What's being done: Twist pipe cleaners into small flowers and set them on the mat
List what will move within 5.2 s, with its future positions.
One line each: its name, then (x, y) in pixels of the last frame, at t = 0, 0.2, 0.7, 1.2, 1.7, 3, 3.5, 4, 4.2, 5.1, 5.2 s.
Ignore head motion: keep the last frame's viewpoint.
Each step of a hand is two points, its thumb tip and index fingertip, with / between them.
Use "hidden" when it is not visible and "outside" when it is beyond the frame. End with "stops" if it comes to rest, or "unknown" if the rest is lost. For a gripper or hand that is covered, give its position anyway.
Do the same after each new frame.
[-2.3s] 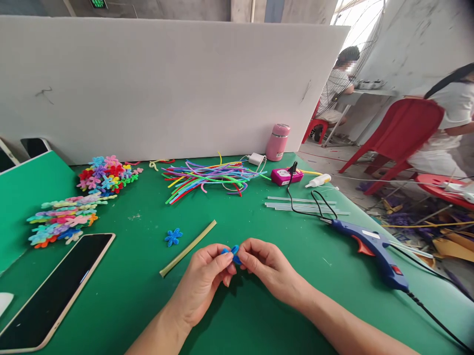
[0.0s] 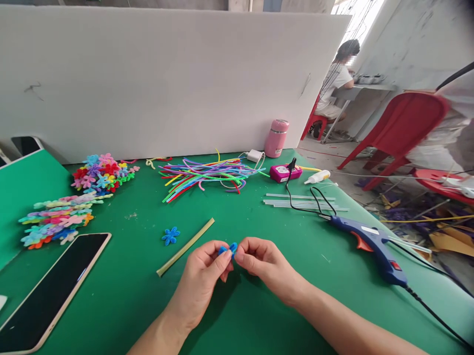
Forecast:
blue pipe cleaner flower: (229, 249) (230, 253) (234, 256) (234, 263) (232, 260) (232, 261) (232, 262) (232, 263) (234, 269) (233, 264) (234, 263)
left hand: (234, 250)/(234, 256) (237, 255)/(236, 262) (235, 254)/(234, 262) (240, 268)/(236, 269) (239, 263)/(236, 266) (234, 267)/(235, 277) (228, 265)/(238, 271) (238, 269)/(231, 272) (241, 274)/(235, 276) (233, 264)/(237, 277) (233, 265)/(238, 274)
right hand: (236, 253)/(242, 264) (231, 256)/(245, 268) (240, 253)/(233, 252) (237, 259)/(233, 260) (238, 256)/(231, 258) (241, 258)/(242, 266) (234, 251)/(241, 266) (241, 265)/(235, 261) (241, 271)/(235, 270) (239, 261)/(244, 269) (239, 260)/(245, 268)

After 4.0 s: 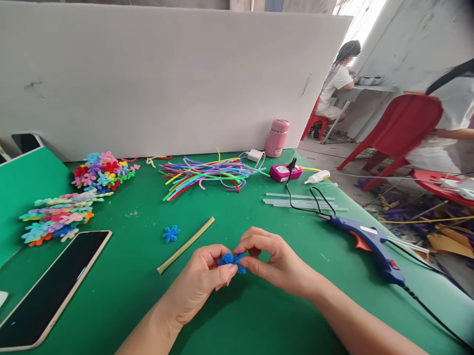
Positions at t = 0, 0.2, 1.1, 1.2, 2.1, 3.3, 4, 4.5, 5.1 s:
blue pipe cleaner flower: (233, 261) (235, 267) (233, 262) (234, 262) (231, 254) (230, 251) (235, 248) stops
left hand: (239, 267)/(231, 270) (242, 272)/(235, 273) (234, 263)/(238, 275) (233, 263)/(238, 272) (234, 249)/(232, 258) (230, 255)/(237, 248) (231, 254)/(242, 241) (233, 255)/(245, 242) (235, 256)/(242, 245)
right hand: (242, 263)/(235, 260) (242, 269)/(236, 268) (240, 259)/(245, 267) (239, 258)/(245, 266) (237, 250)/(244, 259) (241, 253)/(236, 252) (238, 247)/(244, 257) (239, 240)/(243, 253) (242, 245)/(248, 255)

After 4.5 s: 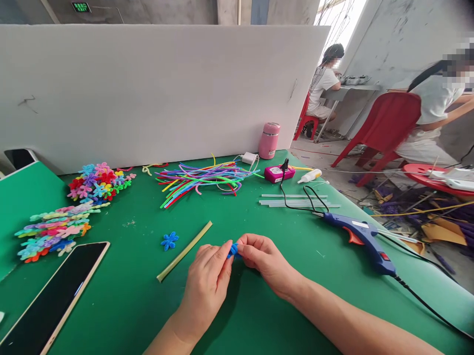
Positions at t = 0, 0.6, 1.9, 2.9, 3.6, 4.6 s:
blue pipe cleaner flower: (234, 249) (234, 253) (233, 262) (230, 256) (228, 254) (226, 250)
left hand: (230, 258)/(240, 244) (232, 258)/(239, 247) (232, 262)/(239, 258) (231, 259)/(235, 256) (233, 256)/(234, 254) (229, 254)/(230, 256)
right hand: (235, 242)/(240, 255) (237, 247)/(245, 257) (244, 261)/(243, 266) (236, 250)/(242, 256) (236, 251)/(240, 258) (230, 255)/(237, 265)

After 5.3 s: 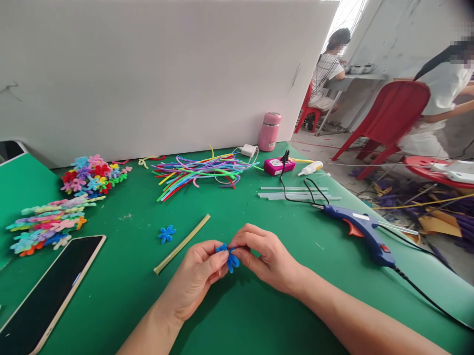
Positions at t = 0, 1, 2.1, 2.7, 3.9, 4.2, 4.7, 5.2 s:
blue pipe cleaner flower: (230, 257) (227, 258) (228, 258) (221, 253) (209, 245) (215, 251) (212, 234) (215, 234)
left hand: (231, 250)/(223, 264) (232, 263)/(229, 273) (233, 262)/(232, 273) (222, 250)/(220, 257) (215, 247)/(213, 254) (215, 259)/(214, 263) (217, 235)/(216, 242) (218, 233)/(216, 237)
right hand: (236, 253)/(231, 255) (239, 258)/(239, 264) (234, 254)/(241, 266) (227, 250)/(224, 249) (215, 242)/(220, 248) (222, 249)/(226, 255) (219, 234)/(225, 245) (218, 231)/(225, 246)

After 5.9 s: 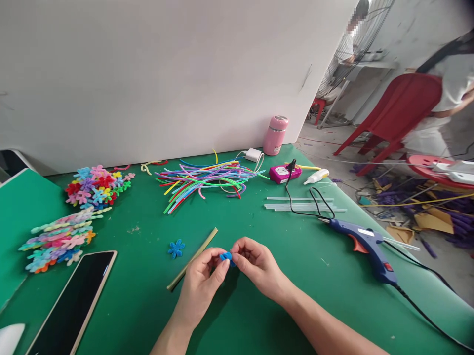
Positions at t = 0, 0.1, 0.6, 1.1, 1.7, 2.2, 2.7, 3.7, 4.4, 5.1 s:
left hand: (230, 260)/(231, 258) (226, 257)/(230, 254) (228, 266)/(236, 254) (230, 260)/(232, 254) (228, 261)/(231, 253) (225, 262)/(230, 254) (230, 263)/(232, 252) (230, 266)/(229, 270) stops

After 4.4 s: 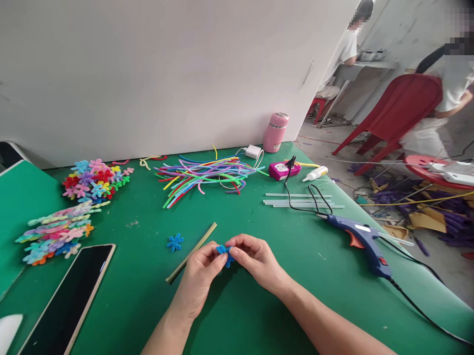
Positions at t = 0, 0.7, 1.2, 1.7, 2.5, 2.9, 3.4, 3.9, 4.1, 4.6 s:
blue pipe cleaner flower: (226, 253) (227, 257) (227, 260) (227, 259) (228, 259) (224, 258) (225, 274) (216, 251) (217, 256) (221, 257)
left hand: (230, 253)/(226, 262) (225, 251)/(226, 262) (225, 251)/(227, 265) (227, 252)/(229, 266) (222, 260)/(228, 265) (225, 260)/(229, 270) (229, 270)/(228, 278) (219, 250)/(219, 257) (221, 255)/(220, 260) (223, 256)/(222, 260)
right hand: (231, 248)/(227, 249) (231, 249)/(231, 255) (232, 253)/(229, 256) (232, 255)/(225, 254) (233, 254)/(232, 261) (231, 254)/(229, 259) (233, 269)/(233, 278) (220, 241)/(222, 250) (225, 250)/(219, 246) (226, 252)/(223, 254)

